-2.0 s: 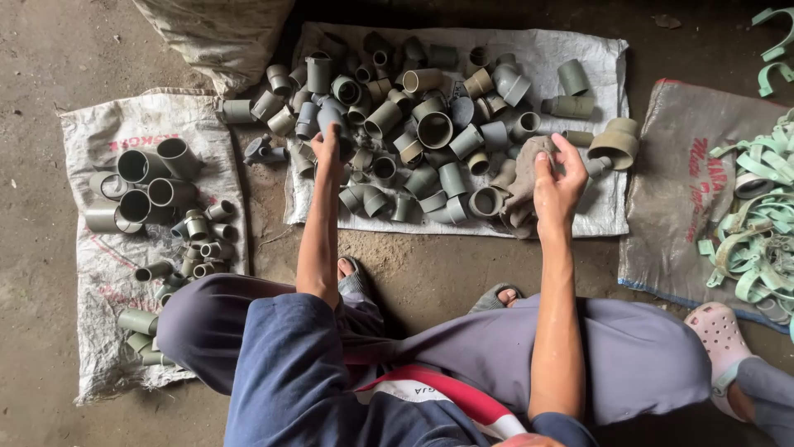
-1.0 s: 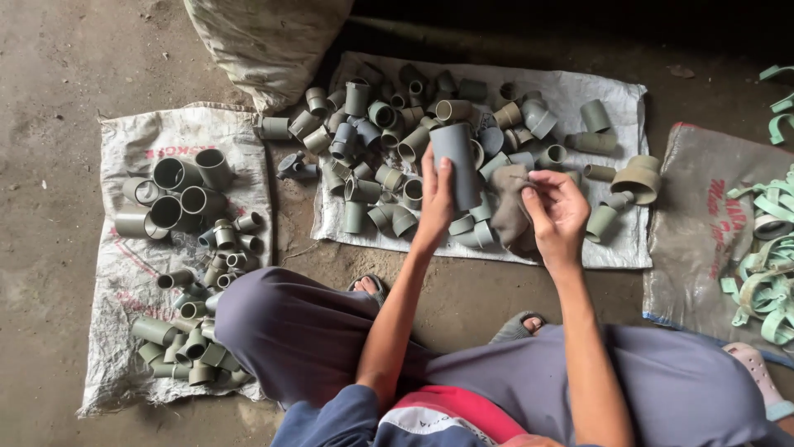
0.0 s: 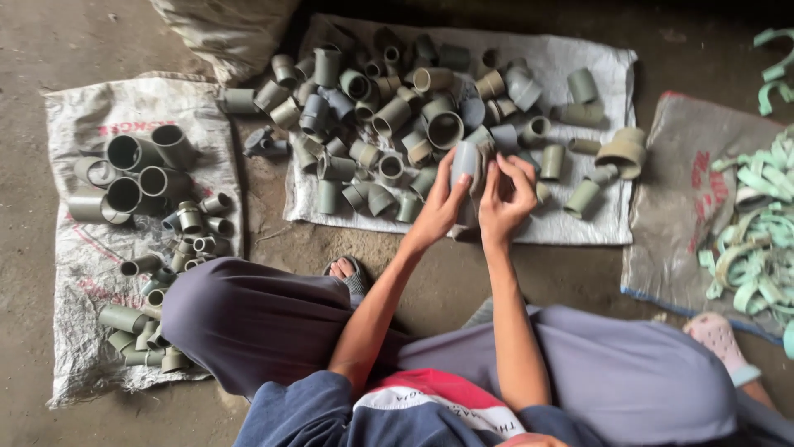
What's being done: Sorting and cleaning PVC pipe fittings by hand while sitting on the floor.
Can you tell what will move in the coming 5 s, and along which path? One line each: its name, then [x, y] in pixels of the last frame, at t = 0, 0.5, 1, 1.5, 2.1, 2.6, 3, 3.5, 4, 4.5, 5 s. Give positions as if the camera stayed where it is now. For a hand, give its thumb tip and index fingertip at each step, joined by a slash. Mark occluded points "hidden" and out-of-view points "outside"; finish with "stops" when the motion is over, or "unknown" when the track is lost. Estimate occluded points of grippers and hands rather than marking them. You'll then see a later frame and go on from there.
large blue-grey PVC coupling: [466, 168] [467, 185] [462, 186] [467, 191] [442, 165] [450, 172] [460, 173] [460, 176] [470, 187] [445, 163] [465, 188]
brown-grey cleaning rag: [480, 186] [484, 195] [481, 196] [482, 201] [463, 215] [473, 214] [474, 217] [477, 218] [486, 209] [463, 222] [483, 207]
left hand: [465, 173]/[459, 142] [457, 174]/[459, 146] [460, 177]/[455, 143] [459, 187]/[466, 158] [438, 169]/[427, 146] [441, 174]/[439, 150] [455, 182]/[446, 153] [456, 187]/[448, 153] [462, 193]/[466, 165] [433, 173]/[434, 147] [487, 210]/[463, 156]
right hand: [493, 162]/[496, 155] [499, 165]/[498, 155] [490, 161]/[509, 145] [494, 168]/[504, 156] [457, 185]/[461, 178] [463, 187]/[465, 177] [475, 175]/[479, 163] [476, 172]/[482, 168] [499, 162]/[502, 156] [451, 197]/[458, 191] [495, 168]/[500, 163]

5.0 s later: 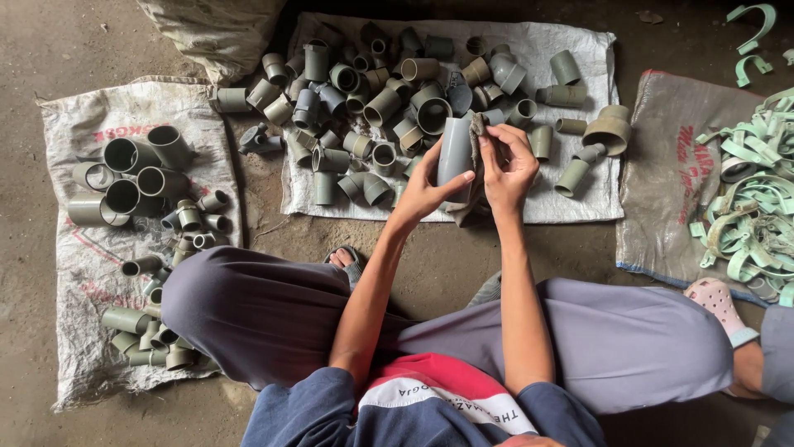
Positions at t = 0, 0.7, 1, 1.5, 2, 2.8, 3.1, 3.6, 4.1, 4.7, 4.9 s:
large blue-grey PVC coupling: [455, 158] [456, 159] [455, 152] [456, 152] [433, 135] [447, 148] [453, 152] [454, 151] [460, 155] [448, 146] [458, 152]
brown-grey cleaning rag: [474, 174] [475, 174] [471, 180] [474, 176] [459, 188] [466, 186] [472, 181] [470, 188] [479, 177] [465, 183] [478, 178]
left hand: [478, 175]/[452, 128] [449, 163]/[447, 133] [472, 174]/[451, 126] [451, 164]/[451, 138] [428, 141]/[412, 114] [453, 161]/[437, 126] [449, 158]/[442, 123] [459, 167]/[437, 124] [452, 165]/[452, 132] [436, 157]/[435, 127] [443, 162]/[451, 133]
right hand: [483, 134]/[488, 129] [481, 130]/[487, 124] [481, 134]/[485, 124] [480, 130]/[484, 124] [447, 167]/[449, 157] [465, 143]/[469, 138] [477, 137]/[479, 131] [471, 146]/[475, 141] [487, 131]/[491, 124] [470, 142]/[472, 137] [491, 131]/[494, 125]

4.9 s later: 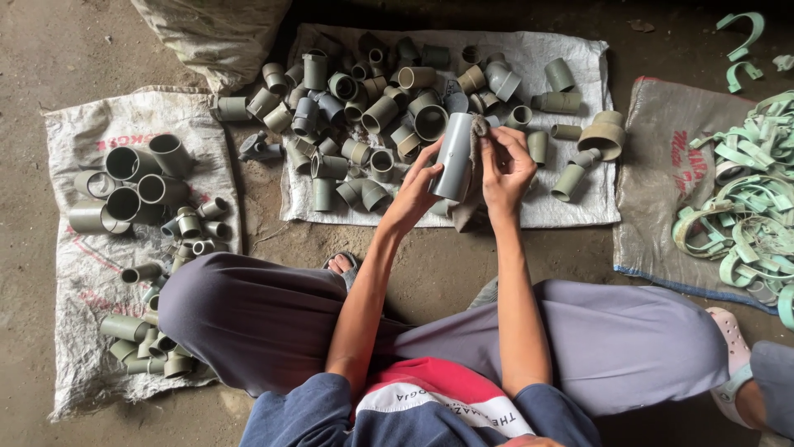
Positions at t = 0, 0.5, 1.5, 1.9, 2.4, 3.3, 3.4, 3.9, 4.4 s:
large blue-grey PVC coupling: [453, 156] [444, 140] [446, 150] [453, 160] [457, 158] [457, 154] [454, 156] [442, 139] [458, 160]
brown-grey cleaning rag: [473, 181] [459, 193] [464, 184] [469, 186] [476, 182] [475, 180] [473, 182] [461, 190] [475, 183]
left hand: [439, 166]/[446, 138] [433, 155]/[430, 130] [436, 162]/[435, 132] [471, 180]/[454, 143] [443, 166]/[446, 137] [446, 163]/[449, 138] [453, 166]/[449, 135] [434, 158]/[426, 132] [469, 185]/[453, 143]
right hand: [484, 135]/[487, 130] [444, 172]/[450, 162] [466, 145]/[468, 143] [476, 143]/[481, 137] [487, 135]/[488, 132] [484, 139]/[484, 135] [481, 140]/[483, 136] [452, 156]/[459, 149] [484, 139]/[487, 135]

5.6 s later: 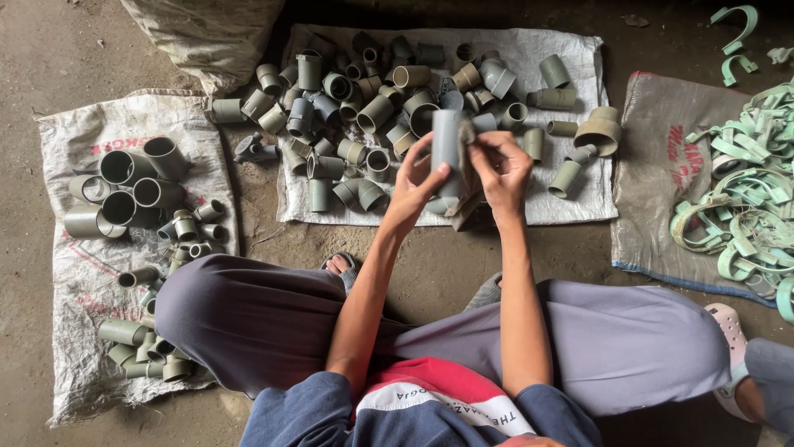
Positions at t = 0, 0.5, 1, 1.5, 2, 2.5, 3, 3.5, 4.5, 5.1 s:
large blue-grey PVC coupling: [447, 151] [454, 159] [433, 140] [456, 158] [444, 150] [434, 143] [438, 146] [449, 152] [416, 134] [445, 152]
brown-grey cleaning rag: [469, 183] [473, 177] [458, 190] [472, 181] [462, 184] [458, 191] [462, 192] [464, 186] [458, 199] [463, 193]
left hand: [449, 168]/[437, 132] [466, 182]/[455, 141] [428, 154]/[418, 125] [465, 187]/[450, 137] [446, 165]/[444, 136] [433, 152]/[415, 128] [424, 154]/[426, 142] [459, 174]/[441, 138] [410, 145]/[403, 125] [453, 167]/[434, 127]
right hand: [470, 144]/[473, 141] [485, 140]/[498, 120] [445, 157]/[450, 151] [488, 136]/[501, 121] [471, 142]/[471, 136] [451, 151]/[457, 143] [448, 161]/[454, 152] [477, 138]/[475, 132] [436, 169]/[441, 157] [469, 143]/[469, 138]

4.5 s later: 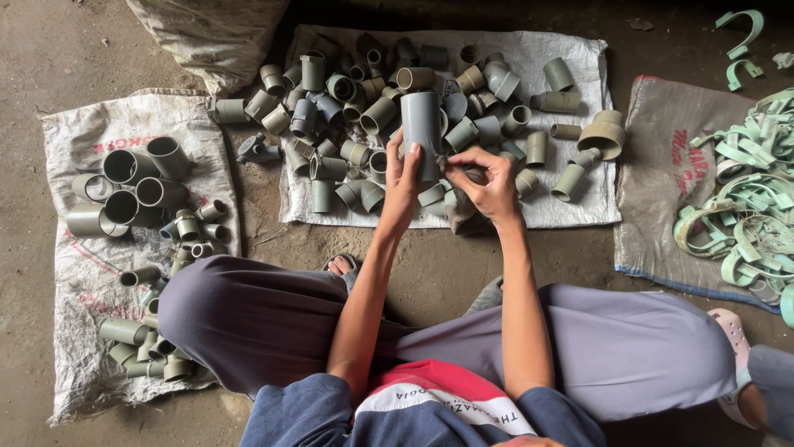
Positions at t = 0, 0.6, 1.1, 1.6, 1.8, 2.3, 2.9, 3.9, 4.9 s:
large blue-grey PVC coupling: [421, 135] [449, 154] [455, 165] [436, 144] [456, 157] [434, 146] [451, 160] [408, 145] [414, 151]
brown-grey cleaning rag: [462, 201] [467, 196] [477, 190] [464, 198] [473, 193] [466, 198] [485, 190] [448, 209] [435, 222]
left hand: [414, 147]/[407, 127] [458, 170]/[438, 129] [442, 170]/[447, 143] [429, 155]/[421, 138] [444, 164]/[442, 159] [439, 151]/[436, 132] [449, 186]/[434, 124] [420, 145]/[360, 121] [424, 168]/[375, 124]
right hand: [440, 171]/[445, 159] [474, 146]/[474, 140] [491, 137]/[493, 130] [454, 159]/[460, 151] [486, 138]/[484, 134] [447, 162]/[455, 155] [501, 139]/[504, 131] [434, 181]/[427, 178] [438, 205]/[435, 182]

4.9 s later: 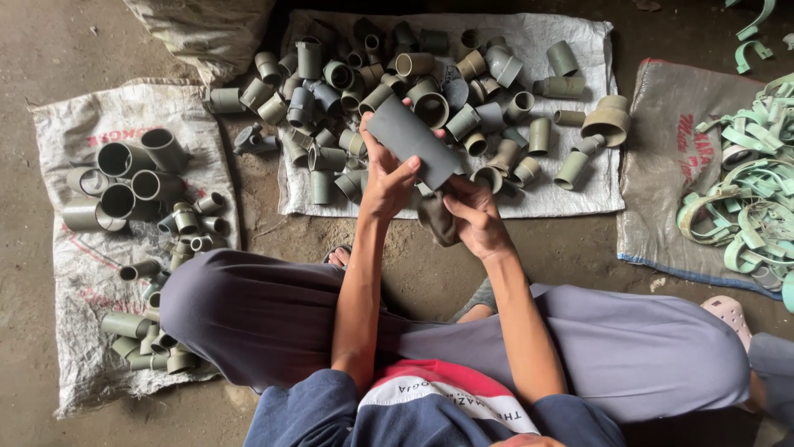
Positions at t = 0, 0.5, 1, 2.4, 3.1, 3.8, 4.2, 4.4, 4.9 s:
large blue-grey PVC coupling: [414, 143] [414, 153] [425, 135] [439, 130] [436, 127] [447, 116] [436, 132] [442, 137] [431, 131]
left hand: [425, 160]/[373, 115] [424, 157]/[383, 118] [435, 136]/[381, 120] [442, 167]/[418, 99] [444, 158]/[412, 99] [443, 156]/[429, 107] [452, 156]/[444, 130] [454, 168]/[454, 142] [447, 153]/[399, 113]
right hand: [439, 198]/[436, 174] [434, 204]/[429, 183] [443, 179]/[435, 166] [444, 181]/[439, 164] [448, 180]/[447, 159] [461, 179]/[462, 150] [442, 190]/[439, 173] [449, 193]/[446, 167] [435, 185]/[431, 173]

